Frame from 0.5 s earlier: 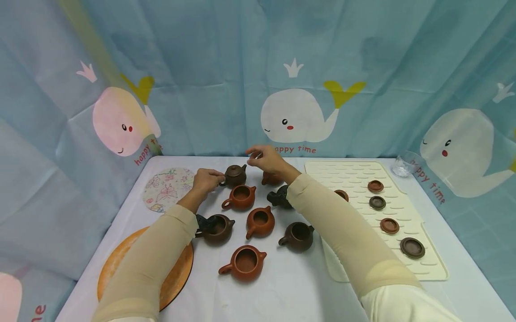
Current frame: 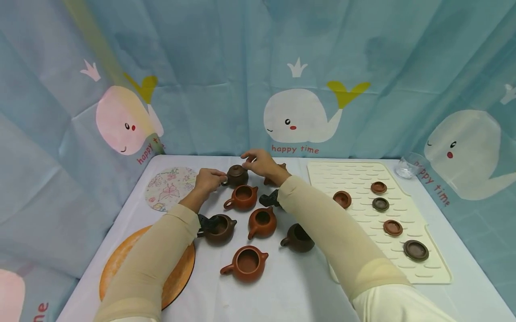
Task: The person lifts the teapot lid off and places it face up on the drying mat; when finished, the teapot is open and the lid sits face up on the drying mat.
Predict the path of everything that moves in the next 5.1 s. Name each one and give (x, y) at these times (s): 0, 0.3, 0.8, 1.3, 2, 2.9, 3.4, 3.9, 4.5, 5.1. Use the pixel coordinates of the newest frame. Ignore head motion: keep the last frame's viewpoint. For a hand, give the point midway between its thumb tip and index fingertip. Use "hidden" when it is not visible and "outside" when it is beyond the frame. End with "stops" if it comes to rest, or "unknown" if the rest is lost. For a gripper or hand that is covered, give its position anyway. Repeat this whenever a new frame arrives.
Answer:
dark brown clay teapot lid: (236, 170) (236, 170) (235, 171) (235, 170) (235, 167) (241, 163) (246, 162) (252, 160) (260, 163) (271, 163)
right hand: (235, 162) (232, 165) (230, 166) (229, 167) (231, 164) (241, 165) (246, 160) (248, 156) (255, 161) (265, 163)

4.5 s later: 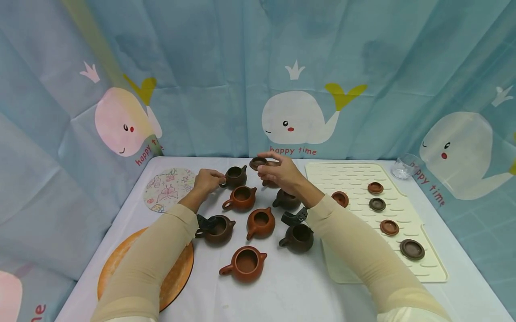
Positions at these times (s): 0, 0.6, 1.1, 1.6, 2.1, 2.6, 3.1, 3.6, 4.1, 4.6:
dark brown clay teapot lid: (259, 164) (270, 163) (284, 161) (300, 159) (317, 159) (329, 163) (334, 168) (332, 175) (328, 182) (328, 182)
right hand: (253, 162) (264, 164) (277, 162) (294, 159) (311, 159) (324, 162) (329, 168) (327, 174) stops

